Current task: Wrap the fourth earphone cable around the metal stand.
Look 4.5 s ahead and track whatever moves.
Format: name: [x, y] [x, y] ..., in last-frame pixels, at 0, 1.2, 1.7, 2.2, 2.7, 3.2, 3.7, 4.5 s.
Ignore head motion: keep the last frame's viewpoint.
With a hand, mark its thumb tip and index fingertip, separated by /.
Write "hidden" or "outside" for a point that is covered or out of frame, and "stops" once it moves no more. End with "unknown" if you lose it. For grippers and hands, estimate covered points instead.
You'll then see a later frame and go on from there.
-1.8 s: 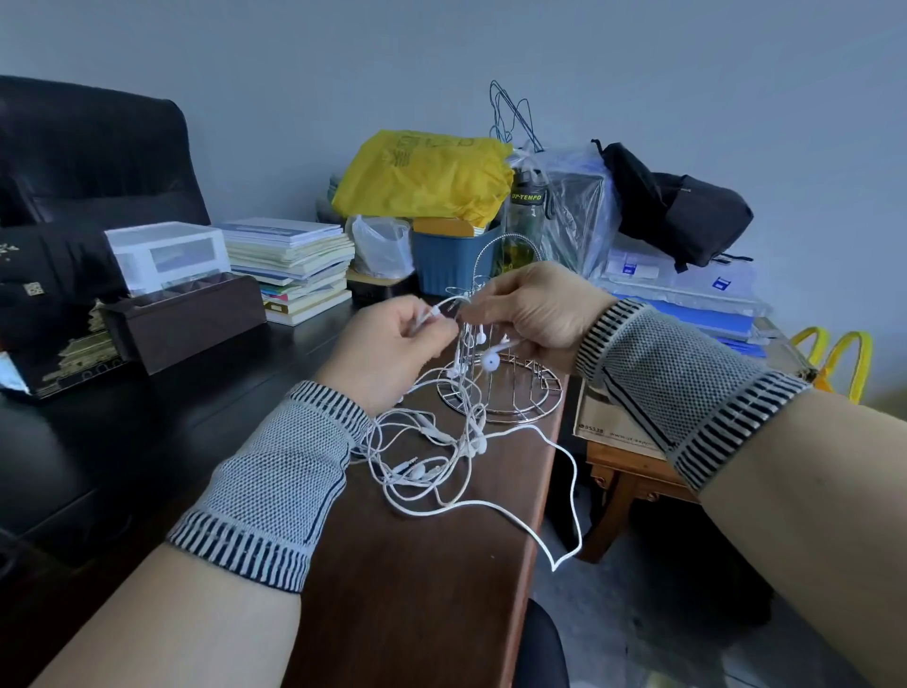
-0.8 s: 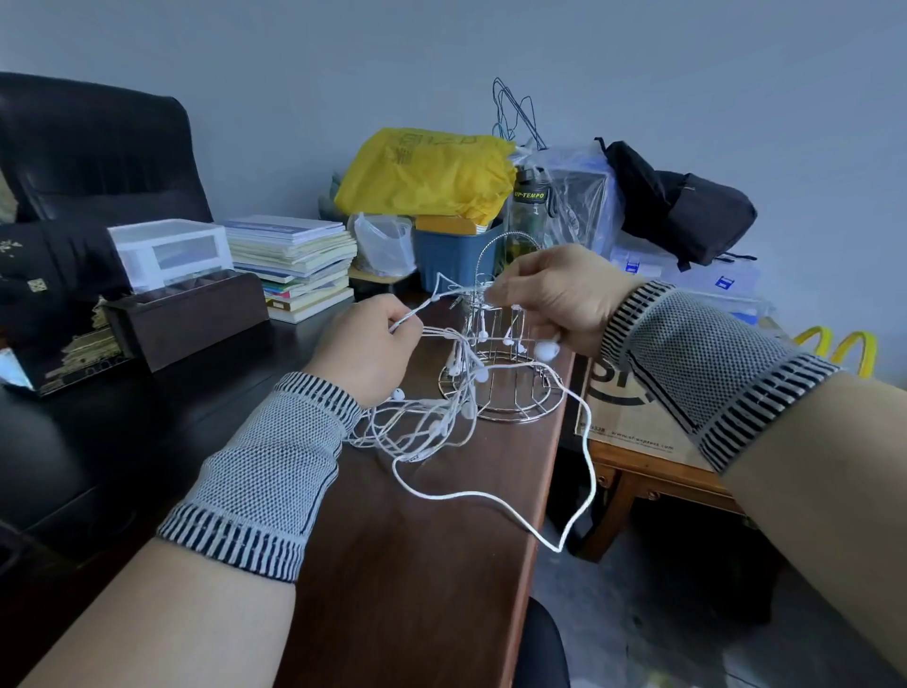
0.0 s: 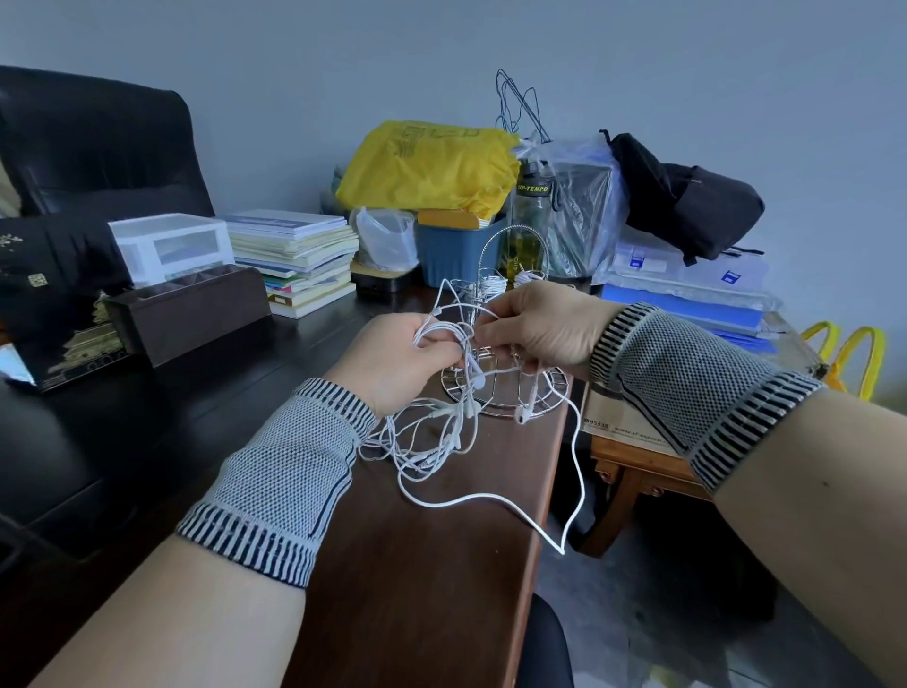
tangled white earphones: [442, 409] [444, 410] [441, 411] [438, 410] [429, 420] [424, 420] [431, 423] [409, 403]
left hand: [460, 345]/[460, 358] [455, 342]/[449, 353] [456, 341]/[445, 354] [449, 346]/[433, 359] [433, 345]/[435, 361] [433, 337]/[433, 349] [414, 271]/[425, 281] [436, 290]/[420, 299]
right hand: [468, 342]/[480, 348] [488, 364]/[499, 364] [479, 351]/[486, 351] [498, 332]/[502, 335] [546, 297]/[536, 289] [578, 293]/[564, 277] [570, 307]/[560, 306] [547, 229]/[547, 244]

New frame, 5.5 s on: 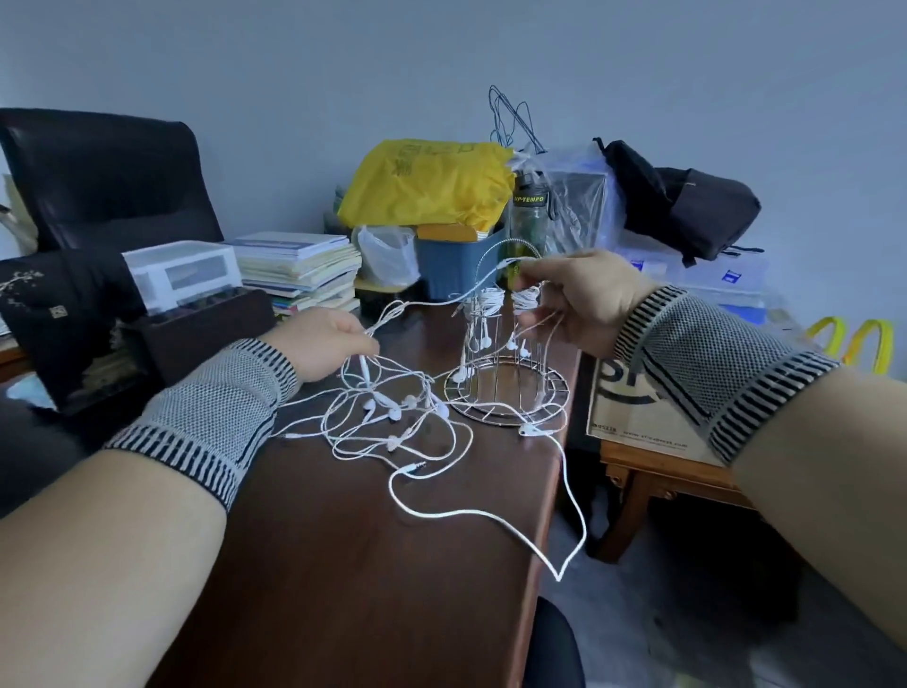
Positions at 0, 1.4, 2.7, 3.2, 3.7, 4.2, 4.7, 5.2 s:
tangled white earphones: [411, 414] [447, 408] [442, 414] [451, 416] stops
left hand: [383, 348]/[362, 359] [433, 351]/[427, 361] [452, 352]/[442, 359] [465, 354]/[463, 366] [468, 348]/[464, 353] [461, 355]/[446, 335] [460, 365]/[463, 351] [469, 358]/[467, 346]
right hand: [516, 268]/[511, 288] [511, 334]/[529, 337] [490, 371]/[492, 361] [480, 390]/[487, 382] [479, 394]/[484, 385] [477, 414]/[493, 411] [485, 381]/[496, 395] [469, 396]/[495, 397]

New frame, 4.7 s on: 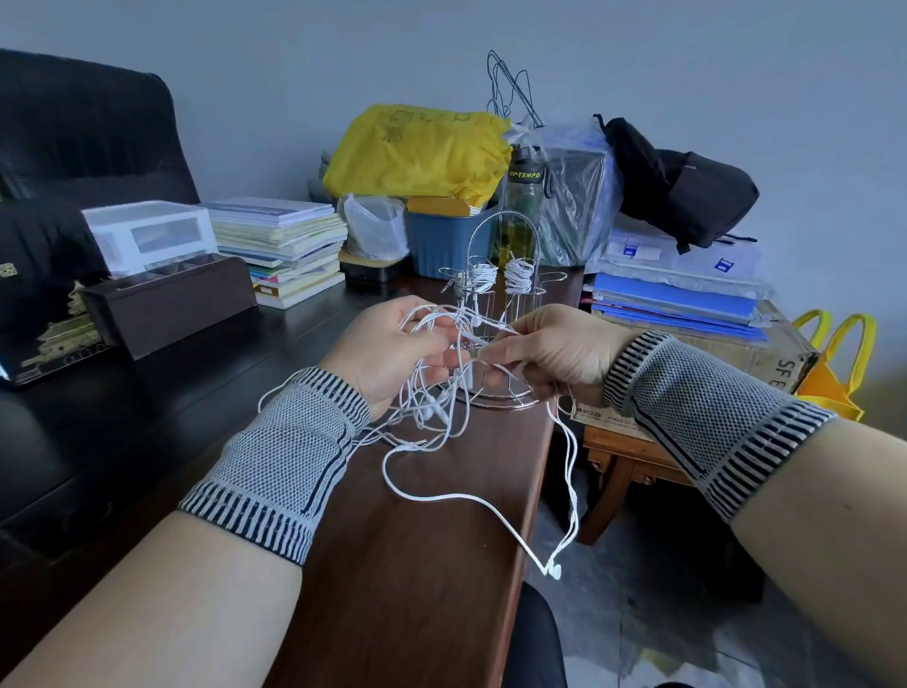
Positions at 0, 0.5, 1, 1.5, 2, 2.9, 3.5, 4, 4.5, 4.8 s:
tangled white earphones: [444, 386] [439, 389] [446, 400] [445, 404] [447, 407] [445, 408] [444, 408] [451, 406] [445, 406] [440, 403]
left hand: [449, 342]/[453, 328] [460, 335]/[458, 322] [457, 344]/[458, 338] [456, 344]/[458, 347] [458, 339]/[462, 353] [454, 355]/[459, 331] [436, 341]/[436, 328] [486, 353]/[460, 338] [456, 313]/[427, 334] [440, 308]/[420, 317]
right hand: [476, 359]/[486, 375] [459, 375]/[485, 378] [497, 302]/[491, 329] [467, 345]/[462, 331] [478, 350]/[488, 340] [471, 343]/[484, 335] [478, 338]/[489, 340] [487, 337]/[487, 342] [482, 338]/[488, 343] [491, 323]/[501, 324]

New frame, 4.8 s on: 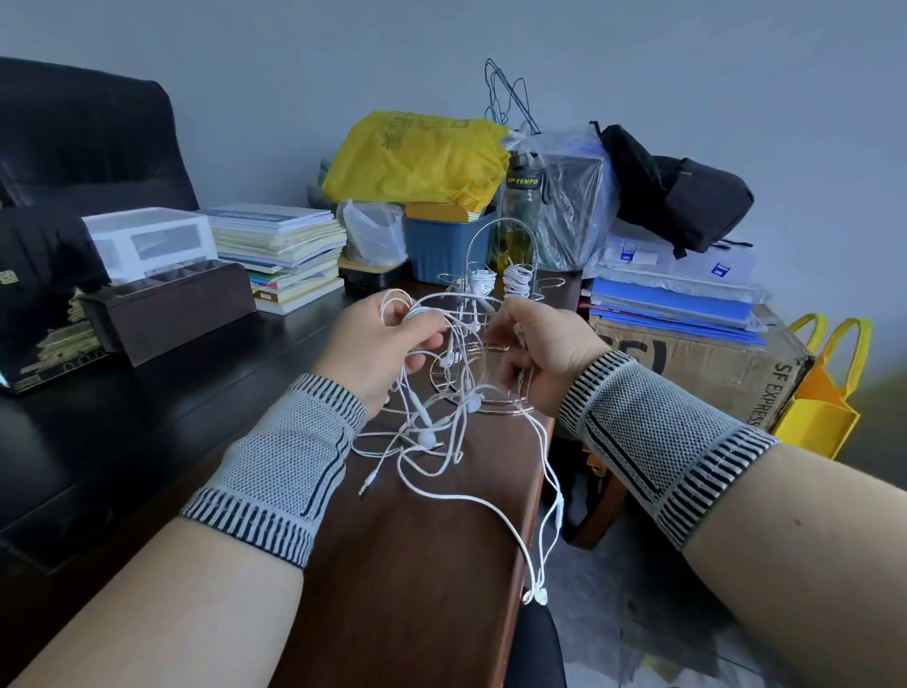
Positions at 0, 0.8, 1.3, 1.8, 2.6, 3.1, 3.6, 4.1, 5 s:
tangled white earphones: [439, 409] [421, 426] [429, 425] [429, 445] [428, 415] [437, 419] stops
left hand: [439, 315]/[419, 324] [420, 345]/[410, 360] [406, 302]/[415, 333] [482, 367]/[444, 409] [406, 266]/[417, 305] [455, 346]/[460, 351] [455, 351]/[446, 362] [466, 292]/[456, 305] [453, 278]/[461, 284]
right hand: [490, 329]/[499, 330] [490, 351]/[499, 348] [492, 376]/[507, 381] [495, 398]/[509, 407] [486, 304]/[486, 314] [482, 295]/[492, 308] [484, 322]/[490, 339] [475, 329]/[484, 345] [479, 331]/[491, 341]

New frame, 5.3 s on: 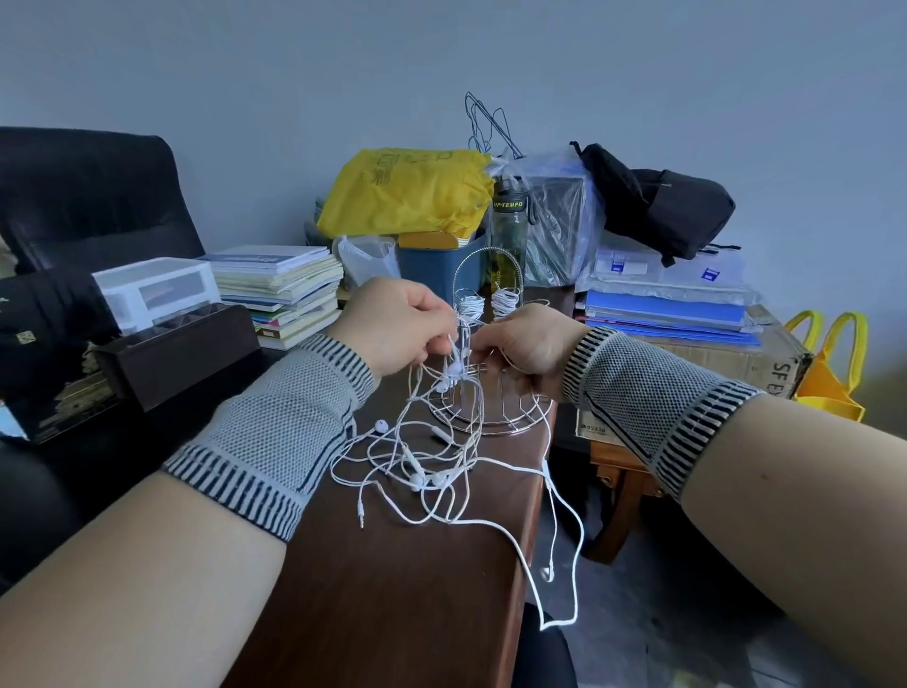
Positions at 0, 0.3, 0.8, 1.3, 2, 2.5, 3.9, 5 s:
tangled white earphones: [432, 447] [435, 446] [433, 446] [433, 453] [400, 434] [410, 445] [402, 439] [403, 435]
left hand: [449, 323]/[455, 327] [449, 312]/[454, 322] [469, 334]/[470, 331] [445, 369]/[464, 347] [368, 304]/[335, 311] [456, 297]/[449, 250] [359, 281]/[365, 293] [342, 348]/[339, 344]
right hand: [469, 350]/[477, 363] [473, 350]/[482, 362] [471, 347]/[479, 363] [472, 339]/[481, 354] [482, 329]/[482, 339] [456, 289]/[461, 306] [502, 336]/[516, 340] [482, 307]/[480, 314]

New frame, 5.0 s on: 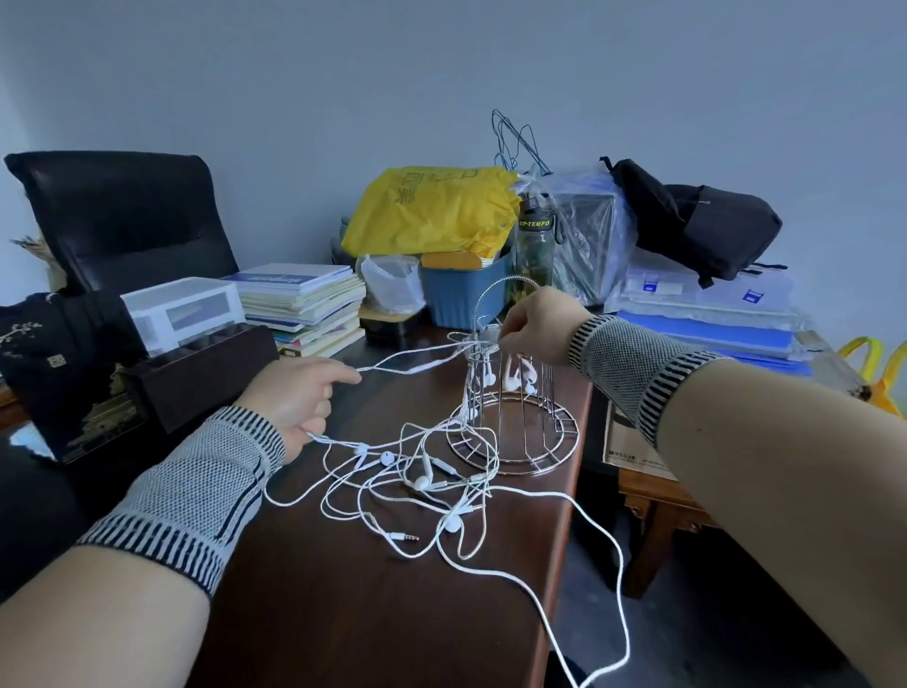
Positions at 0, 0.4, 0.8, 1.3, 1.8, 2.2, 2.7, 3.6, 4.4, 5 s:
tangled white earphones: [418, 475] [430, 482] [438, 479] [453, 488] [429, 485] [399, 487] [407, 501] [392, 492] [392, 525] [366, 477]
metal wire stand: [512, 390] [512, 390] [517, 376] [526, 354] [537, 368] stops
left hand: [357, 382]/[354, 379] [376, 406]/[364, 403] [420, 400]/[429, 411] [471, 384]/[477, 401] [440, 419]/[418, 441] [379, 371]/[374, 386] [448, 378]/[438, 388] [404, 345]/[386, 355] [480, 419]/[473, 431] [359, 381]/[344, 400]
right hand: [504, 340]/[501, 346] [504, 339]/[502, 346] [493, 335]/[498, 346] [522, 352]/[508, 330] [501, 398]/[496, 405] [534, 390]/[528, 403] [543, 428]/[534, 420] [574, 359]/[583, 400] [478, 416]/[463, 412] [597, 358]/[587, 384]

